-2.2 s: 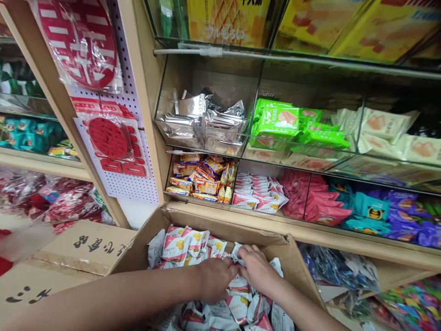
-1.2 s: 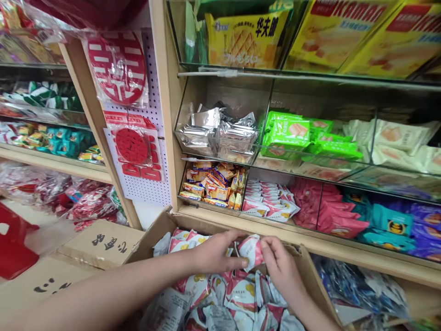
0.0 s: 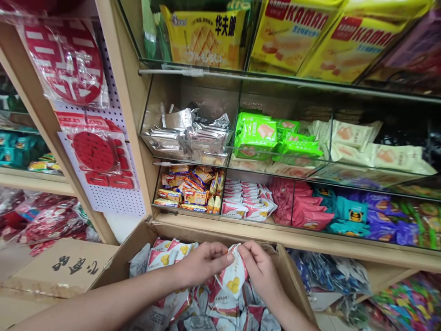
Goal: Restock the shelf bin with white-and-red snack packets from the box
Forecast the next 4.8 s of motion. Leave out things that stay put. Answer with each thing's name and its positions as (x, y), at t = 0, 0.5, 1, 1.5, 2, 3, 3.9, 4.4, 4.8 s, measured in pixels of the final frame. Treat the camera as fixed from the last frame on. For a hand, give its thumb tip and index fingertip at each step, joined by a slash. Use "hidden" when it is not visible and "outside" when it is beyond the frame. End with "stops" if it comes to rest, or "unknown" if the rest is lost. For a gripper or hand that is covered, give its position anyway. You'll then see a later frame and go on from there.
white-and-red snack packet: (233, 273) (227, 254) (277, 201) (274, 217) stops
white-and-red snack packet: hidden hidden hidden hidden hidden (250, 286) (239, 246) (229, 245) (234, 247)
left hand: (236, 260)/(231, 266) (229, 237)/(228, 245) (233, 249)/(230, 244) (236, 273)/(234, 261) (234, 285)/(234, 282) (223, 286)/(230, 271) (234, 251)/(232, 243) (231, 251)/(226, 224) (233, 248)/(232, 242)
right hand: (241, 247)/(241, 258) (236, 252)/(238, 237) (279, 208)/(283, 199) (279, 210)/(279, 211) unknown

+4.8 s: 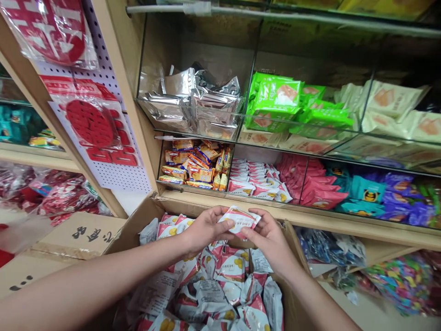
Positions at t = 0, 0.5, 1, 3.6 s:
white-and-red snack packet: (239, 222) (246, 221) (283, 185) hidden
left hand: (239, 223)/(237, 217) (240, 219)/(232, 217) (238, 223)/(233, 217) (234, 241)/(236, 228)
right hand: (245, 227)/(249, 212) (254, 217)/(260, 205) (281, 194)/(287, 178) (240, 231)/(237, 231)

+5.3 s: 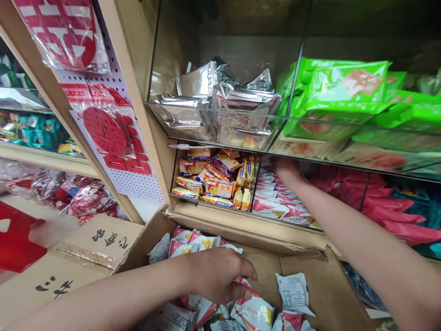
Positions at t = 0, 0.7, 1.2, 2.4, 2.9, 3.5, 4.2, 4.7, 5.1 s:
white-and-red snack packet: hidden (236, 281) (235, 280) (298, 298) (312, 307) (307, 182) (265, 163) (265, 165) (272, 172)
left hand: (247, 300)/(259, 290) (240, 294)/(246, 285) (228, 272)/(236, 257) (285, 289)/(269, 244) (283, 276)/(274, 227) (264, 245)/(257, 236) (259, 283)/(265, 292) (252, 292)/(261, 294) (244, 286)/(250, 287)

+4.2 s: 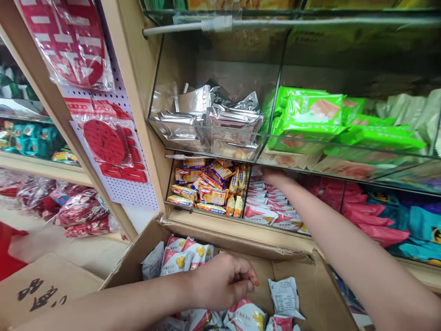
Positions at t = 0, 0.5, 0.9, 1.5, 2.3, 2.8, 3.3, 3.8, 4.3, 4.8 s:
white-and-red snack packet: (257, 172) (257, 174) (261, 180) (261, 180) (261, 180) (261, 180) hidden hidden hidden hidden
white-and-red snack packet: (246, 315) (246, 315) (246, 315) (251, 320) (259, 270) (278, 183) (257, 174) stops
left hand: (251, 287)/(258, 296) (245, 297)/(254, 299) (238, 293)/(244, 293) (242, 313)/(246, 304) (266, 269)/(261, 271) (266, 276)/(259, 266) (252, 298)/(257, 297) (243, 307)/(253, 305) (244, 304)/(253, 300) unknown
right hand: (252, 169)/(251, 168) (261, 174)/(258, 174) (268, 179)/(269, 170) unknown

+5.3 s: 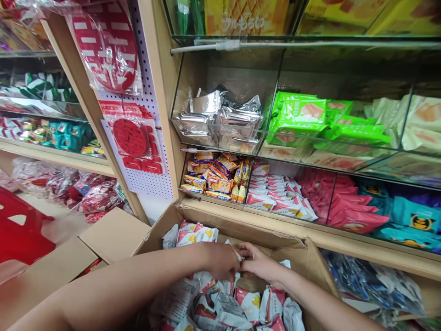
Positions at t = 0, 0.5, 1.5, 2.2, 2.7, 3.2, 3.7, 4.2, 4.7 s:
white-and-red snack packet: (236, 255) (237, 259) (257, 229) (251, 235) (290, 173) (277, 170) stops
white-and-red snack packet: hidden hidden (229, 276) (229, 276) (229, 276) (229, 276) (229, 275) (234, 281) (242, 252)
left hand: (230, 279)/(230, 280) (239, 252)/(243, 237) (259, 232)/(253, 227) (256, 219)/(251, 221) (254, 219)/(250, 221) (252, 248)/(253, 250) (231, 279)/(235, 274) (228, 292)/(224, 284) (241, 248)/(246, 239)
right hand: (236, 267)/(234, 250) (242, 262)/(246, 253) (266, 230)/(262, 220) (251, 243)/(250, 232) (292, 175)/(292, 172) (284, 166)/(280, 165) (286, 172)/(282, 171) unknown

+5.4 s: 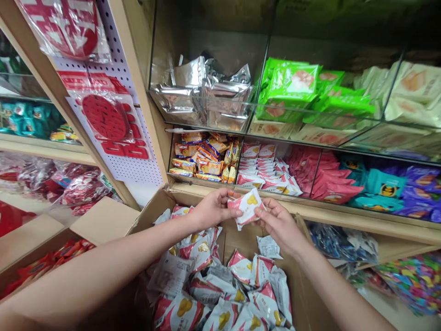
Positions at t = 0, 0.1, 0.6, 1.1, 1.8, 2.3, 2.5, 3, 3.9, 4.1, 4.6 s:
white-and-red snack packet: (247, 208) (247, 211) (279, 150) (275, 151) (268, 152) (268, 152) (268, 152) (268, 152) (268, 152) (268, 152) hidden
white-and-red snack packet: (241, 267) (241, 267) (241, 267) (241, 267) (241, 267) (220, 254) (217, 255) (241, 215) (242, 209) (255, 191) (251, 153)
left hand: (246, 216)/(241, 201) (246, 218)/(242, 202) (230, 196)/(232, 189) (233, 196)/(233, 195) (233, 197)/(233, 198) (231, 206)/(235, 207) (232, 205)/(234, 205) (241, 215)/(241, 203) (245, 200)/(234, 199) (234, 190)/(228, 194) (224, 186)/(223, 189)
right hand: (256, 210)/(256, 206) (253, 212)/(252, 202) (275, 151)/(279, 149) unknown

